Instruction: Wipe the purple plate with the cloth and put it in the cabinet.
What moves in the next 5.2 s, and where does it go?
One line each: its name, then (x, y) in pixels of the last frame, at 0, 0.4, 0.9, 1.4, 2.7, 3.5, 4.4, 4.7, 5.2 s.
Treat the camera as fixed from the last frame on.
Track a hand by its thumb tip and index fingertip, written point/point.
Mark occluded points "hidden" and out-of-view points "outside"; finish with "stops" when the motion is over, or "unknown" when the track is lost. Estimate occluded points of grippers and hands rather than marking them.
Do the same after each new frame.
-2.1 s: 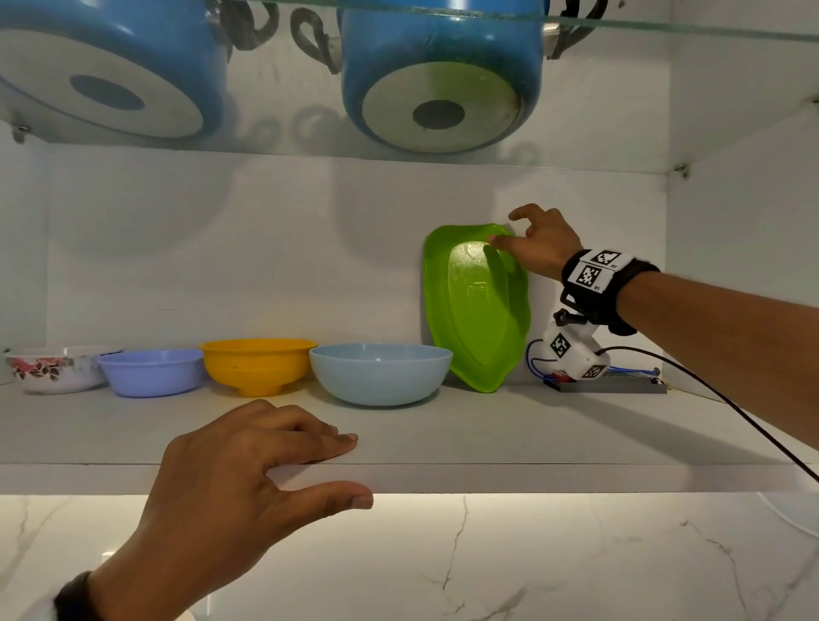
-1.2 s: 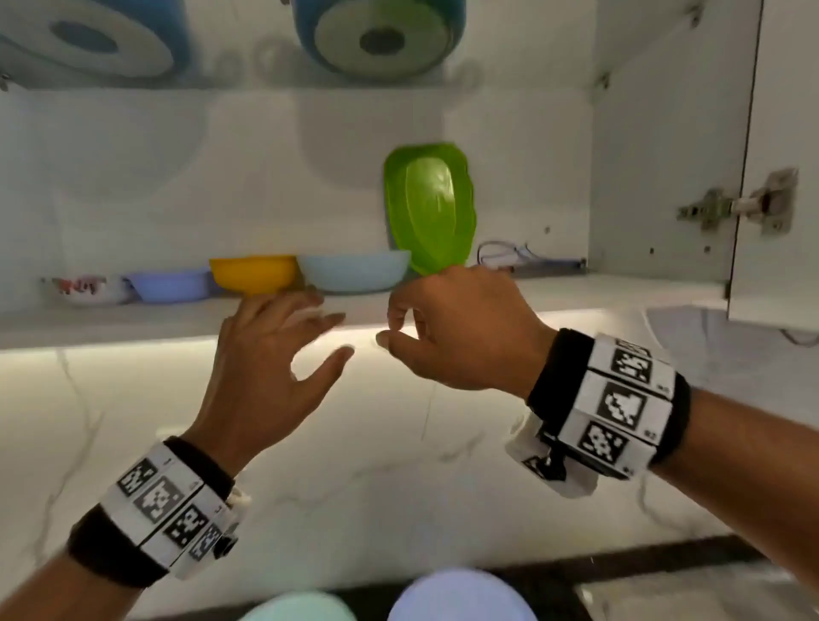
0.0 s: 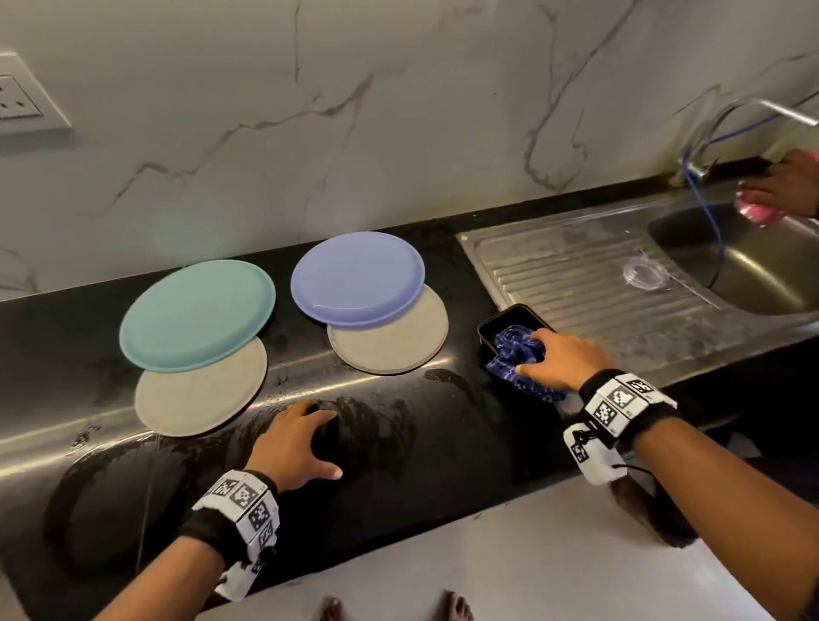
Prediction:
purple round plate: (357, 279) (357, 279) (357, 279) (357, 281) (348, 460) (327, 474) (334, 472) stops
dark blue checked cloth: (520, 359) (524, 360) (502, 284) (424, 273) (371, 414) (330, 439) (268, 481) (344, 429) (262, 438)
left hand: (342, 473)/(333, 408) (342, 470)/(334, 408) (323, 343)/(300, 317) (314, 296)/(311, 299) (260, 491)/(274, 471) (298, 559)/(235, 478) (304, 555)/(228, 477) stops
right hand: (516, 371)/(530, 340) (520, 370)/(531, 341) (506, 291)/(516, 284) (434, 278)/(440, 271) (388, 428)/(377, 387) (351, 452)/(349, 409) (300, 501)/(281, 466) (372, 444)/(357, 416) (282, 450)/(276, 425)

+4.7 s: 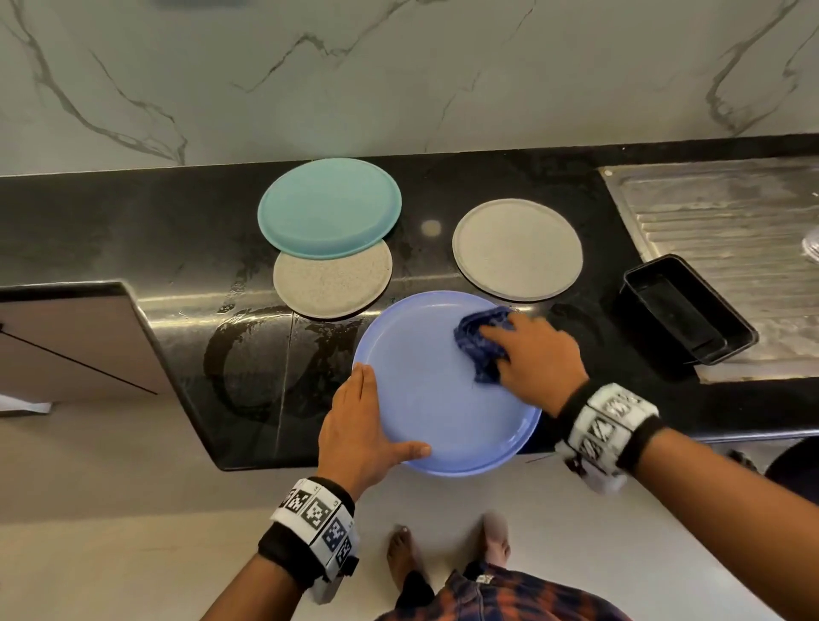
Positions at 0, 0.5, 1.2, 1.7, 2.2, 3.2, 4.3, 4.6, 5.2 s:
purple round plate: (447, 383) (447, 384) (452, 382) (454, 385) (451, 375) (428, 383) stops
dark blue checked cloth: (481, 341) (404, 331) (355, 335) (506, 327) (514, 345) (472, 404) (463, 306) (475, 319) (478, 321)
left hand: (430, 444)/(364, 361) (429, 442)/(362, 361) (435, 440)/(367, 358) (430, 446)/(369, 362) (443, 459)/(380, 387) (401, 406)/(415, 334) (407, 406)/(418, 331) stops
right hand: (499, 362)/(483, 334) (414, 348)/(405, 325) (365, 363)/(365, 339) (503, 339)/(513, 314) (520, 369)/(513, 335) (492, 437)/(473, 408) (466, 322)/(469, 300) (477, 325)/(492, 322) (483, 329)/(497, 326)

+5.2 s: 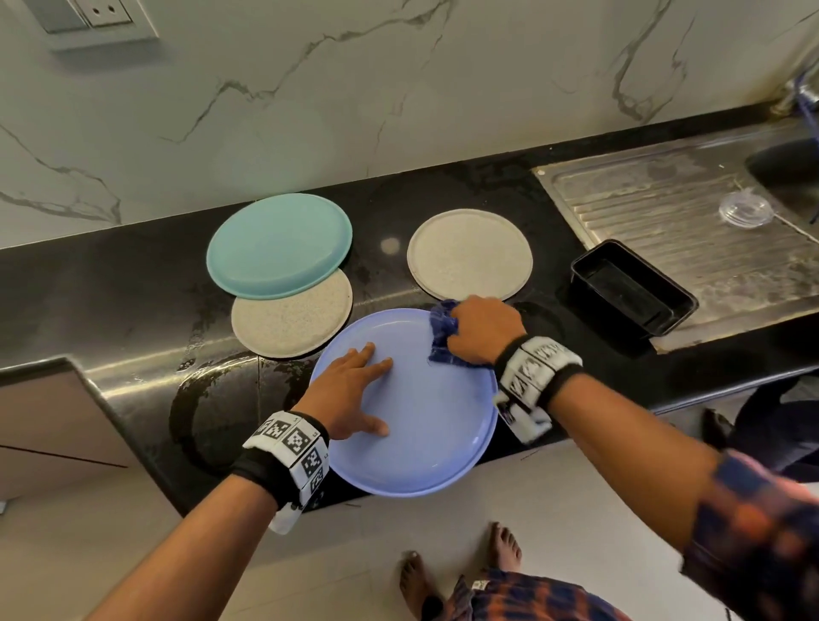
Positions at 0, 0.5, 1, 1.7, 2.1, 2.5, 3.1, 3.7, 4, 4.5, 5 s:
purple round plate: (404, 401) (406, 405) (404, 402) (413, 383) (413, 383) (416, 382) (416, 383) (415, 382) stops
dark blue checked cloth: (444, 333) (339, 332) (481, 383) (414, 312) (394, 379) (416, 316) (433, 334) (445, 317) (487, 417) (448, 321) (460, 379)
left hand: (390, 427)/(389, 351) (390, 425)/(384, 354) (391, 425)/(386, 352) (390, 416)/(365, 367) (379, 428)/(347, 371) (382, 431)/(336, 370) (378, 430)/(346, 362) (379, 431)/(360, 364) stops
right hand: (450, 340)/(463, 335) (363, 334)/(339, 331) (478, 394)/(487, 379) (441, 325)/(416, 310) (421, 398)/(395, 381) (428, 344)/(413, 308) (447, 347)/(425, 325) (445, 325)/(453, 311) (488, 443)/(500, 417) (454, 340)/(453, 314) (480, 394)/(465, 374)

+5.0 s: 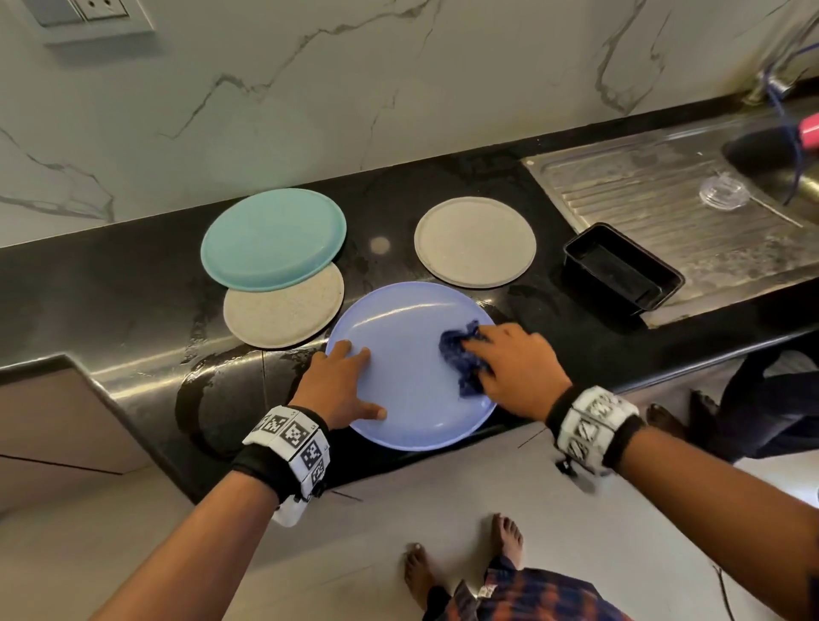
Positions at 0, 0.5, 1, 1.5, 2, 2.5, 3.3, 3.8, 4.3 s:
purple round plate: (412, 366) (415, 366) (412, 368) (413, 369) (418, 367) (413, 381) (428, 378) stops
dark blue checked cloth: (463, 357) (409, 373) (377, 293) (359, 302) (338, 337) (336, 374) (472, 332) (500, 384) (443, 313)
left hand: (385, 410)/(365, 348) (386, 408)/(360, 349) (383, 409)/(359, 354) (381, 407)/(364, 387) (317, 335)/(324, 326) (418, 315)/(408, 310) (371, 395)/(411, 321) (375, 390)/(414, 318) (373, 393)/(411, 311)
right hand: (483, 371)/(467, 353) (424, 390)/(413, 365) (374, 323)/(382, 291) (358, 323)/(368, 295) (349, 360)/(340, 322) (342, 374)/(337, 334) (488, 339)/(467, 313) (500, 399)/(504, 368) (455, 323)/(445, 299)

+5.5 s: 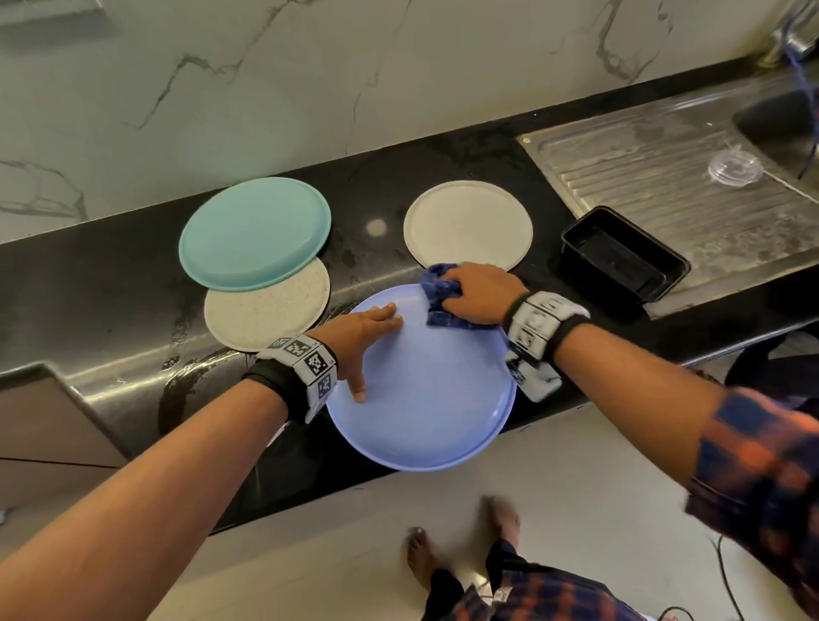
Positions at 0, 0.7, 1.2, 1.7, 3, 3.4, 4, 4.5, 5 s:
dark blue checked cloth: (444, 296) (342, 460) (487, 359) (450, 380) (344, 336) (418, 289) (449, 332) (391, 324) (439, 380)
left hand: (361, 397)/(397, 310) (365, 396)/(399, 310) (366, 398)/(401, 312) (366, 399)/(389, 308) (405, 445)/(416, 391) (404, 448)/(415, 390) (403, 448)/(416, 390) (405, 449)/(416, 391) (405, 442)/(419, 397)
right hand: (445, 303)/(452, 300) (383, 467)/(372, 465) (498, 380)/(480, 353) (477, 394)/(452, 373) (369, 345)/(346, 334) (425, 303)/(430, 299) (458, 345)/(452, 328) (405, 338)/(383, 323) (463, 393)/(434, 376)

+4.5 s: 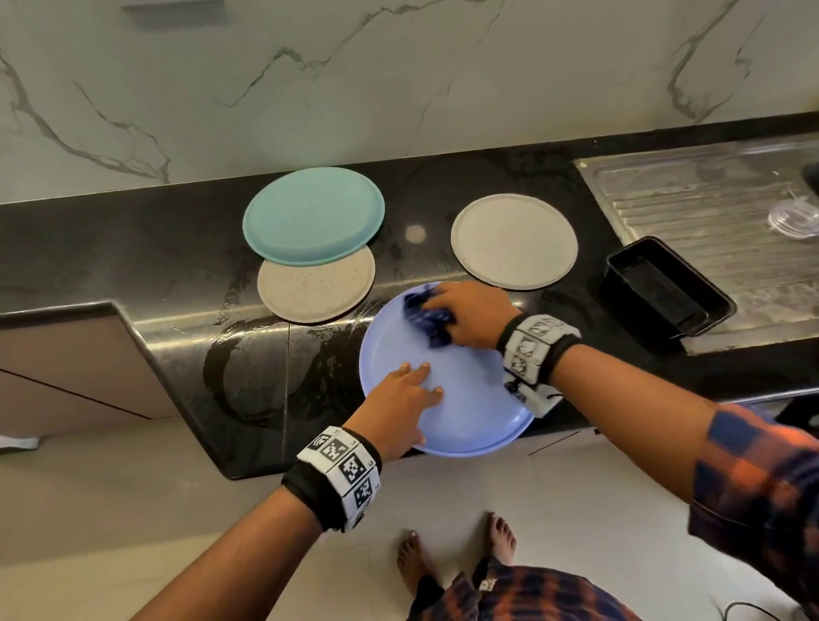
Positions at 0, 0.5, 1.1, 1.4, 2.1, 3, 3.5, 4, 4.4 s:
dark blue checked cloth: (429, 316) (467, 376) (516, 341) (516, 373) (382, 321) (453, 317) (508, 392) (392, 307) (375, 329)
left hand: (425, 434)/(443, 383) (427, 427)/(445, 388) (428, 432)/(446, 388) (427, 434)/(444, 392) (426, 436)/(441, 394) (428, 434)/(444, 385) (428, 436)/(445, 388) (425, 434)/(443, 393) (399, 298)/(406, 288)
right hand: (440, 331)/(421, 314) (489, 392)/(462, 372) (515, 356)/(524, 330) (520, 390)/(520, 363) (399, 332)/(374, 320) (471, 335)/(452, 316) (508, 410)/(514, 385) (403, 333)/(395, 306) (380, 339)/(382, 315)

